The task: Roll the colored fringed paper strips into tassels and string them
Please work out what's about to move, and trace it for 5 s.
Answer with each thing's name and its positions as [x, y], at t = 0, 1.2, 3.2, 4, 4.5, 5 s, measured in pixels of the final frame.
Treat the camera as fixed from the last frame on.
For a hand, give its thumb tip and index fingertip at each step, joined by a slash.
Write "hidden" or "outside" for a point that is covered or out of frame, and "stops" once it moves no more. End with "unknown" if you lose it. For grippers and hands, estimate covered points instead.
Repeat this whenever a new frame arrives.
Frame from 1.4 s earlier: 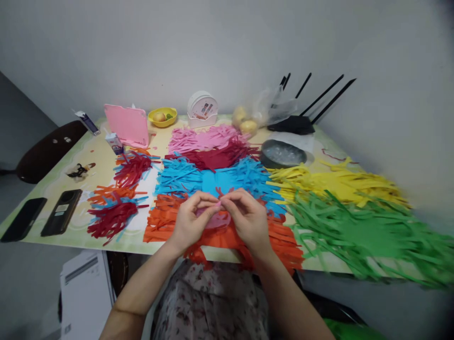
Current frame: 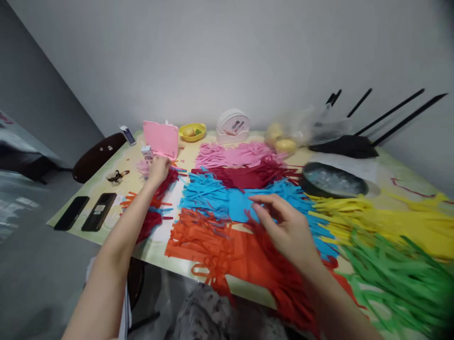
pink paper tassel: [148, 168] [160, 174] stops
pink fringed paper strip: hidden [234, 152] [217, 123] [240, 205] [261, 223] [267, 219]
left hand: [166, 164]/[169, 165] [236, 165]/[235, 160] [187, 99]/[190, 99] [224, 210]/[230, 204] [230, 211]/[247, 207] [235, 219]/[244, 232]
right hand: [255, 207]/[248, 202] [269, 142]/[268, 139] [246, 142]/[247, 142] [262, 212]/[248, 202] [296, 224]/[277, 217] [305, 222]/[288, 232]

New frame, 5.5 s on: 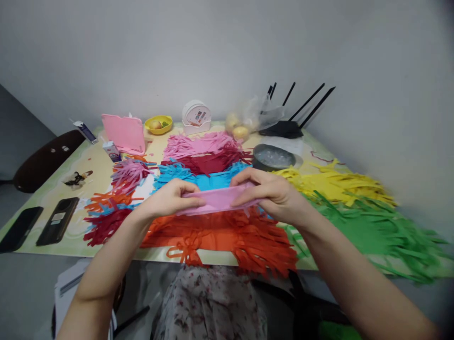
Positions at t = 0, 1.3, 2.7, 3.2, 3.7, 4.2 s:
pink fringed paper strip: [219, 199] [212, 198] [212, 200] [215, 202] [216, 210] [211, 211]
left hand: [208, 203]/[197, 209] [191, 196]/[192, 204] [200, 202]/[201, 199] [204, 204]/[209, 203] [208, 212]/[215, 212] [201, 212]/[210, 214]
right hand: [250, 194]/[232, 206] [239, 200]/[231, 207] [229, 202]/[222, 198] [228, 203]/[224, 203] [233, 215]/[220, 221] [212, 213]/[211, 219]

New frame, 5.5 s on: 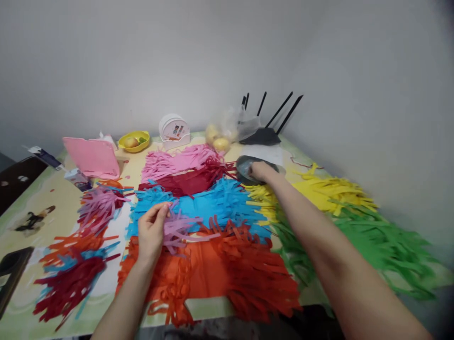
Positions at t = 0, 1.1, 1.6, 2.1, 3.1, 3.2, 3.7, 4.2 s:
pink fringed paper strip: [176, 228] [181, 288] [182, 283] [189, 299] [182, 295] [182, 296] [182, 299] [171, 295]
left hand: [167, 206]/[171, 209] [186, 265]/[189, 266] [193, 275]/[195, 276] [198, 282]/[193, 272] [191, 282]/[189, 272] [193, 283]/[191, 273] [193, 285]/[192, 280] [170, 290]/[173, 282]
right hand: [242, 169]/[245, 165] [191, 262]/[190, 265] [196, 269]/[197, 274] [198, 273]/[198, 277] [193, 278]/[190, 275] [192, 279]/[190, 277] [196, 279]/[193, 279] [188, 288]/[185, 290]

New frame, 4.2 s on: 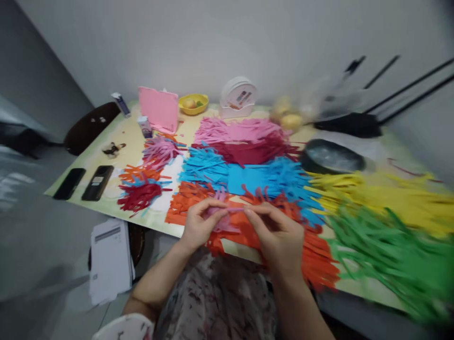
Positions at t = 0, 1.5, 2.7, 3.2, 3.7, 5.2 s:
pink fringed paper strip: [223, 213] hidden hidden hidden hidden [142, 198]
yellow fringed paper strip: hidden outside [426, 191] [436, 179] outside [272, 182]
left hand: [223, 211]/[223, 208] [445, 204]/[437, 205] [419, 190]/[403, 189] outside [429, 76]/[435, 76] [236, 179]/[254, 180]
right hand: [242, 212]/[238, 212] [450, 209]/[438, 205] [434, 195]/[433, 195] [395, 179]/[398, 174] [440, 169]/[431, 169] [314, 190]/[295, 188]

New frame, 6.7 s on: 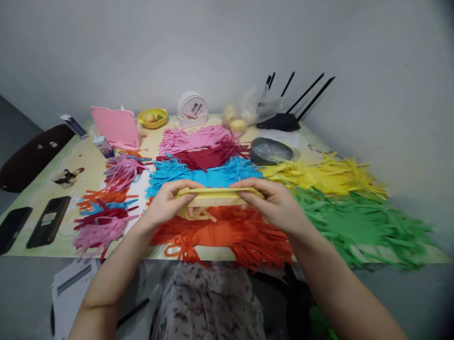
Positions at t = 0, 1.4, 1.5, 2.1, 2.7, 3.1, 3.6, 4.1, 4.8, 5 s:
yellow fringed paper strip: [216, 194] [216, 200] [215, 200] [213, 206] [212, 208] [211, 216] [206, 214] [202, 192] [191, 189] [191, 191]
left hand: [198, 197]/[202, 195] [194, 201]/[200, 202] [194, 202]/[201, 205] [202, 207]/[197, 209] [197, 212]/[204, 215] [203, 213]/[206, 216] [195, 211]/[205, 210] [199, 186]/[205, 185] [186, 172]/[184, 175] [188, 172]/[185, 175]
right hand: [238, 194]/[230, 194] [236, 201]/[230, 204] [238, 200]/[231, 205] [230, 207]/[229, 206] [231, 208]/[227, 212] [227, 223]/[213, 220] [205, 219]/[204, 221] [198, 191]/[194, 188] [254, 147]/[258, 143] [258, 145]/[262, 142]

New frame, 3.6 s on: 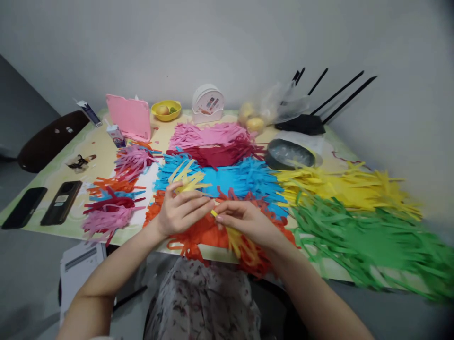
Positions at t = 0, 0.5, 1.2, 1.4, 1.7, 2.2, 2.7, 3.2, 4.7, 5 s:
yellow fringed paper strip: [214, 213] [213, 190] [200, 185] [200, 187] [202, 189] [199, 206] [198, 213] [198, 214] [206, 211] [144, 190]
left hand: [203, 209]/[213, 209] [211, 184]/[217, 183] [196, 167]/[194, 171] [198, 168]/[194, 170] [205, 174]/[205, 175] [208, 193]/[209, 196] [208, 204]/[207, 205] [209, 204]/[208, 206] [206, 205]/[208, 204] [125, 168]/[132, 166]
right hand: [214, 218]/[212, 220] [210, 189]/[205, 185] [270, 148]/[274, 144] [275, 145]/[279, 143] [246, 156]/[242, 154] [213, 194]/[212, 193] [210, 199]/[209, 202] [211, 200]/[211, 208] [217, 195]/[219, 204] [216, 202]/[212, 197]

